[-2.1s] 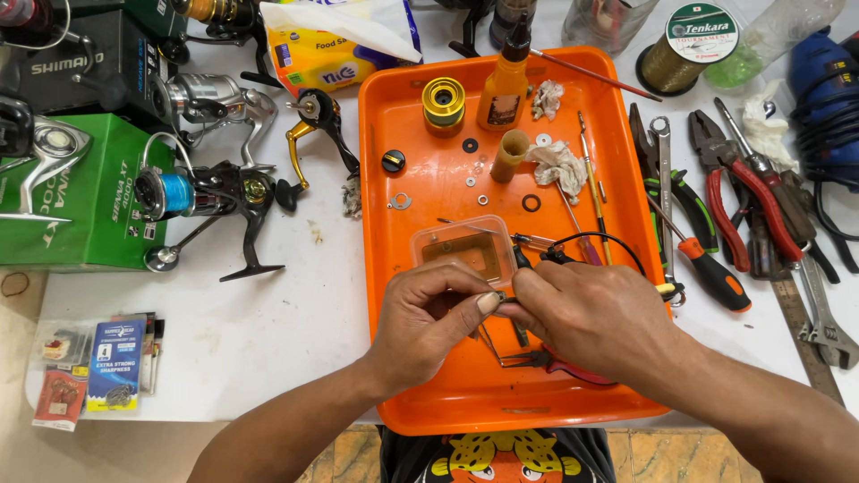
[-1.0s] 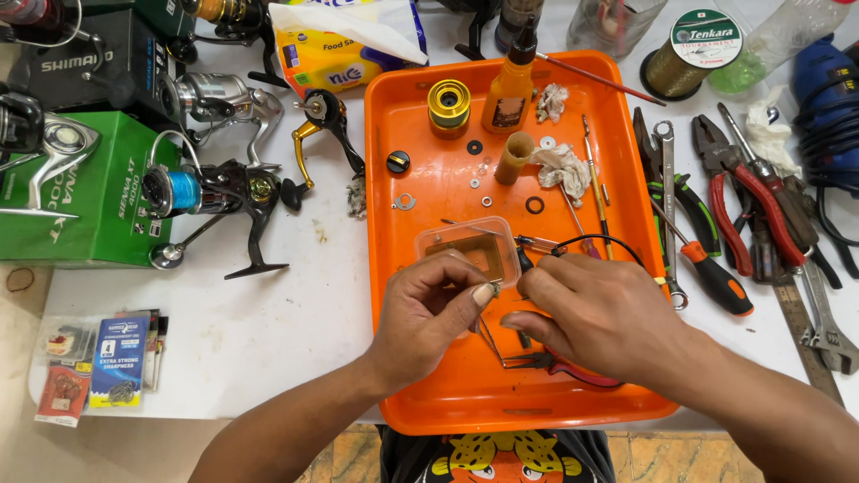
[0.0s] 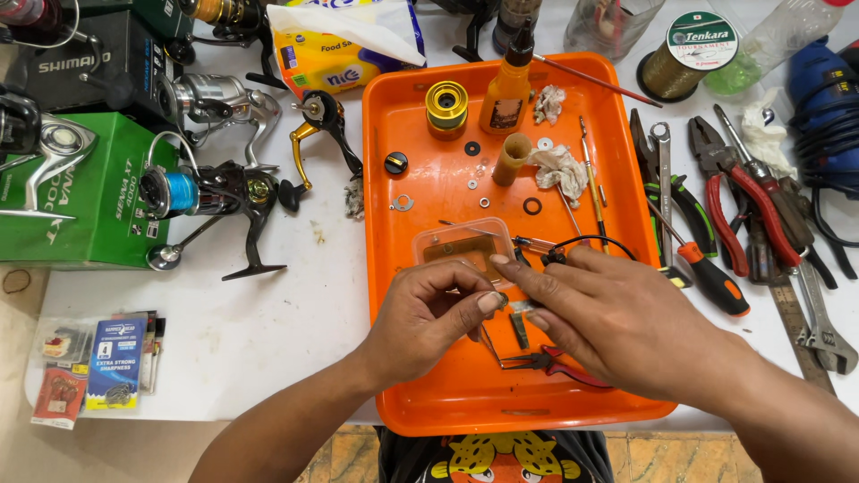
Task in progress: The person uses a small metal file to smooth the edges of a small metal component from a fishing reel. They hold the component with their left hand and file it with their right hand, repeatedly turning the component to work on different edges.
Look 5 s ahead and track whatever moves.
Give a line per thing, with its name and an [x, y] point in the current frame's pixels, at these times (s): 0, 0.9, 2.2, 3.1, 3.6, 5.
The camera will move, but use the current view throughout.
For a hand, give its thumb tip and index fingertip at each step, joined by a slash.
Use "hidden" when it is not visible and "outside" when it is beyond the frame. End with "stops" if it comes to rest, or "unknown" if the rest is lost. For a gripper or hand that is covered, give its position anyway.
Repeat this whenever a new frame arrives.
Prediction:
metal filing blade with yellow and black handle: [522, 306] [511, 303] [690, 269] [681, 281] [528, 275] [519, 300]
right hand: [534, 319]/[501, 259] [528, 318]/[490, 269] [548, 295]/[502, 272] [529, 306]/[487, 271] [535, 290]/[519, 255] [504, 317]/[547, 306]

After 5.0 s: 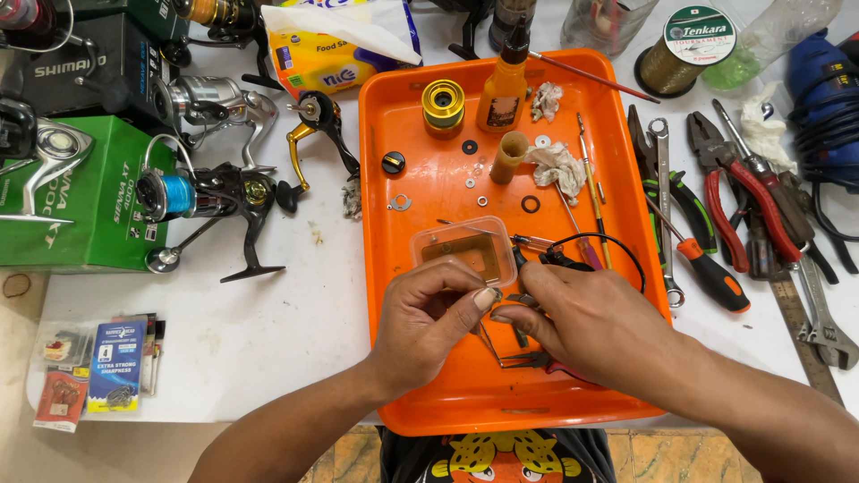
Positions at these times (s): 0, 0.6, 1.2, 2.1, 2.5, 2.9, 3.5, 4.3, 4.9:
metal filing blade with yellow and black handle: [518, 299] [527, 299] [516, 287] [508, 296] [508, 299] [509, 298] [509, 297] [507, 297] [551, 293]
right hand: [503, 316]/[546, 305] [511, 323]/[501, 308] [505, 311]/[541, 293] [498, 304]/[546, 296] [500, 307]/[539, 293] [496, 306]/[544, 294] [498, 302]/[544, 289] [500, 299]/[538, 288] [518, 305]/[516, 297]

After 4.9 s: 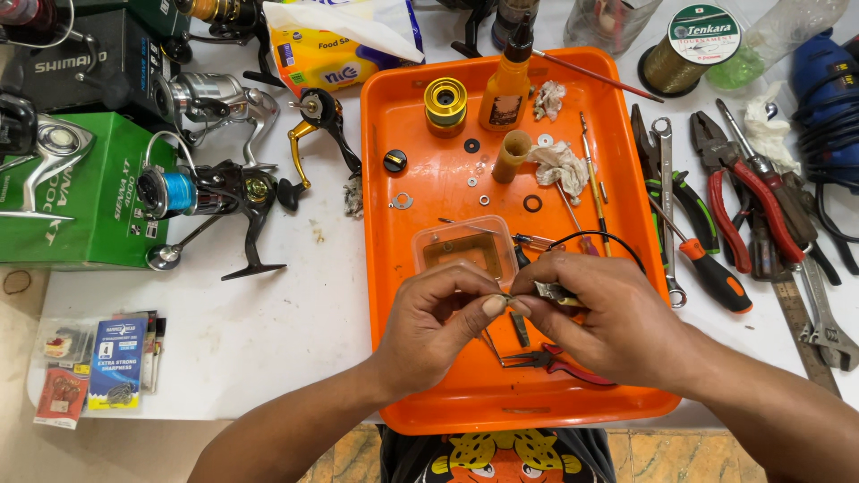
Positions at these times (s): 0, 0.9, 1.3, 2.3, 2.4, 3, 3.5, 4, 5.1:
small round metal reel component: [507, 302] [501, 307] [502, 314] [501, 314] [500, 315] [503, 318] stops
metal filing blade with yellow and black handle: [553, 293] [519, 301] [517, 306] [516, 305] [515, 307] [512, 312] stops
left hand: [499, 302]/[501, 307] [498, 304]/[490, 319] [497, 309]/[489, 326] [497, 312]/[490, 327] [496, 312]/[490, 327] [498, 315]/[486, 330] stops
right hand: [519, 304]/[518, 296] [508, 324]/[553, 302] [506, 324]/[554, 309] [506, 325]/[551, 305] [507, 324]/[550, 304] [501, 325]/[548, 307] [504, 326]/[546, 307] stops

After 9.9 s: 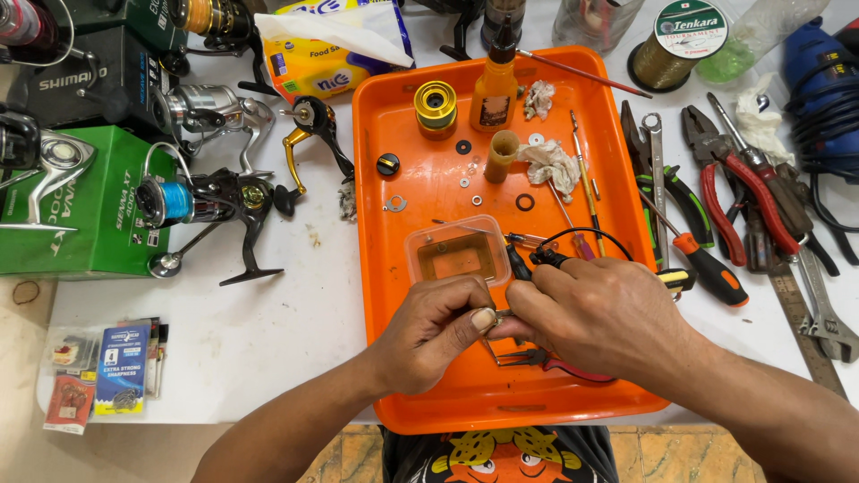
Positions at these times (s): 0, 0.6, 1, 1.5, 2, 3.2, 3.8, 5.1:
metal filing blade with yellow and black handle: [506, 313] [506, 315] [534, 315] [533, 299] [511, 305] [511, 310] [517, 309] [509, 305]
left hand: [489, 314]/[480, 331] [487, 313]/[480, 328] [486, 308]/[484, 320] [495, 314]/[498, 334] [490, 310]/[484, 330] [493, 311]/[486, 331] [486, 307]/[483, 326] [488, 308]/[475, 333]
right hand: [496, 326]/[542, 305] [498, 329]/[541, 308] [515, 321]/[505, 296] [513, 328]/[510, 289] [499, 324]/[542, 297] [503, 326]/[545, 301] [499, 328]/[551, 301] [497, 319]/[542, 300]

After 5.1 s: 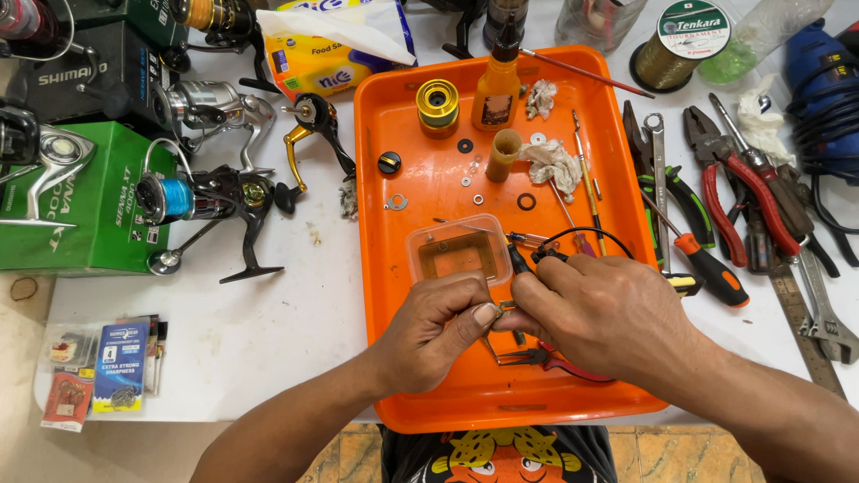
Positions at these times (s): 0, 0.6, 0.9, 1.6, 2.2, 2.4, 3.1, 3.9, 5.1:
left hand: [490, 308]/[476, 332] [489, 308]/[480, 332] [489, 308]/[480, 332] [492, 312]/[477, 334] [490, 308]/[476, 330] [492, 312]/[474, 332] [491, 314]/[473, 334] [490, 322]/[485, 322] [496, 332]/[488, 335]
right hand: [498, 319]/[543, 301] [500, 318]/[544, 300] [498, 316]/[545, 298] [498, 320]/[540, 297] [504, 324]/[537, 297] [497, 321]/[552, 301] [496, 327]/[543, 300] [509, 314]/[540, 307] [514, 332]/[545, 326]

